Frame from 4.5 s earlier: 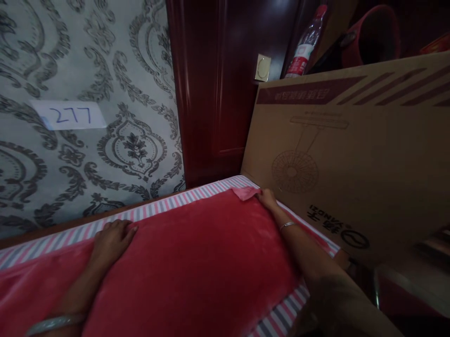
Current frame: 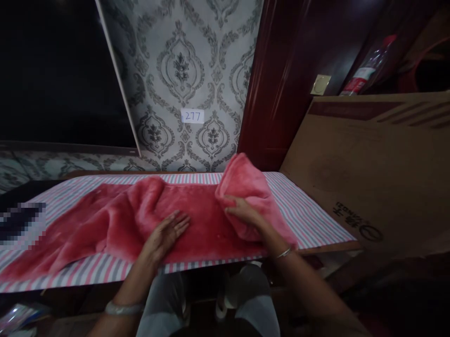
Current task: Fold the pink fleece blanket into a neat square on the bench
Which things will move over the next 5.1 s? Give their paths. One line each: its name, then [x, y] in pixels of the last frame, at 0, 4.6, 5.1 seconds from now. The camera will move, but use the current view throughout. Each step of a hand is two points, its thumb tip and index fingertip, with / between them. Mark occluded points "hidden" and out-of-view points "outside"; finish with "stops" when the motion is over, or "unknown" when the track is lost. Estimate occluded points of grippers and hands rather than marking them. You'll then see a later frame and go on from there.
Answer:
pink fleece blanket: [172, 217] [185, 218] [181, 216]
left hand: [176, 216]/[180, 213] [227, 198]/[221, 184] [220, 197]/[216, 183]

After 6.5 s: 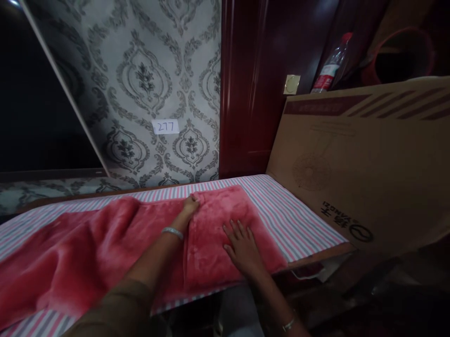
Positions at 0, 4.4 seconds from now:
pink fleece blanket: [151, 248] [224, 236]

